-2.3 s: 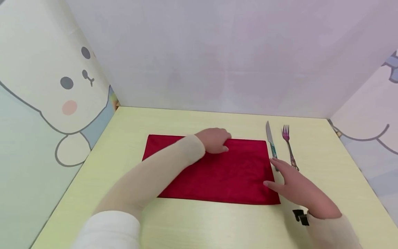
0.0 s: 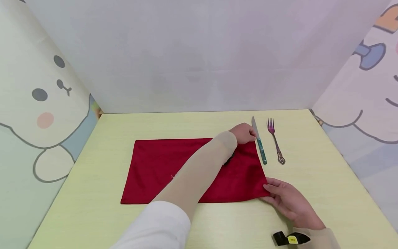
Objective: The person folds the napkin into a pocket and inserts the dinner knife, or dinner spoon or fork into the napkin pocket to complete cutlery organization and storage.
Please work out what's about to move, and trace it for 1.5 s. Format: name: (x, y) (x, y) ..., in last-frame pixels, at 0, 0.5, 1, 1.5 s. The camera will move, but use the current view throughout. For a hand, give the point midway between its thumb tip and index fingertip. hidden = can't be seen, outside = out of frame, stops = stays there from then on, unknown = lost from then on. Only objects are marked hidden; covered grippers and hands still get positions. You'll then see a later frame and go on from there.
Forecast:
red cloth napkin: (219, 176) (212, 175) (200, 172) (189, 172)
left hand: (258, 139) (251, 133) (236, 130) (205, 128)
right hand: (263, 185) (265, 184) (253, 183) (222, 176)

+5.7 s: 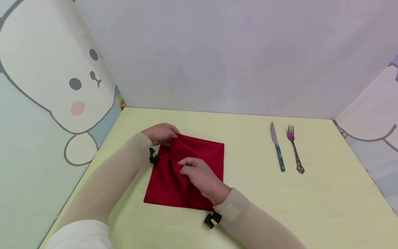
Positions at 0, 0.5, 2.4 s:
red cloth napkin: (180, 176) (184, 162) (179, 159)
left hand: (177, 137) (165, 139) (158, 142)
right hand: (177, 170) (161, 179) (164, 180)

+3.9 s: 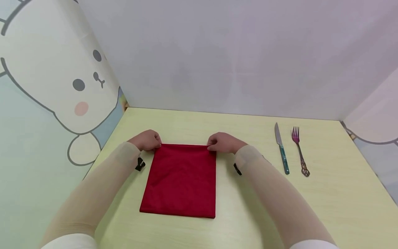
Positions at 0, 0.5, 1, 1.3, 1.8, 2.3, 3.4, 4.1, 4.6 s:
left hand: (157, 147) (155, 148) (155, 148) (156, 147) (155, 146) (159, 145) (160, 151) (160, 159) (159, 161)
right hand: (209, 151) (210, 149) (212, 145) (213, 146) (197, 148) (187, 158) (207, 157) (212, 187) (214, 224)

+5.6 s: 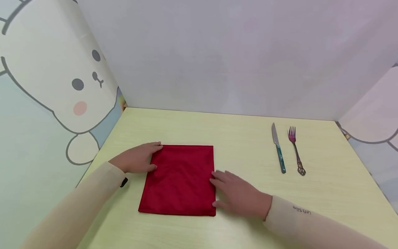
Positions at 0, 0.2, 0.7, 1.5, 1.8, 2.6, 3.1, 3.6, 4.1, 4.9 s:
red cloth napkin: (181, 179) (181, 179) (181, 179) (182, 179) (184, 178) (212, 172) (214, 171) (215, 171) (215, 169) (217, 167)
right hand: (211, 197) (209, 198) (207, 208) (209, 229) (212, 228) (239, 218) (245, 213) (249, 192) (244, 172) (235, 158)

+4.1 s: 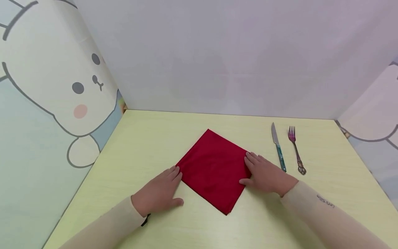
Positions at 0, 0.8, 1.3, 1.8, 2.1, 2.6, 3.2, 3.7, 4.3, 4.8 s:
left hand: (180, 190) (189, 213) (188, 212) (188, 212) (190, 208) (214, 201) (249, 205) (251, 202) (246, 199) (242, 190)
right hand: (244, 172) (235, 159) (235, 160) (238, 163) (247, 172) (250, 191) (255, 208) (257, 212) (258, 219) (256, 216)

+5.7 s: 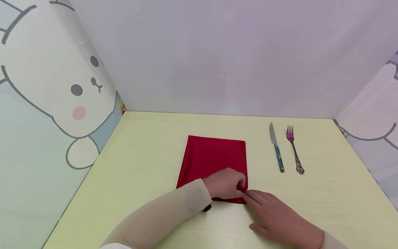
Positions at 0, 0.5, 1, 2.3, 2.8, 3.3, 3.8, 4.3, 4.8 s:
left hand: (243, 197) (233, 178) (210, 154) (192, 138) (190, 136) (180, 165) (175, 188) (179, 195) (177, 192)
right hand: (246, 214) (243, 218) (241, 225) (241, 226) (241, 227) (241, 181) (239, 138) (238, 141) (242, 142)

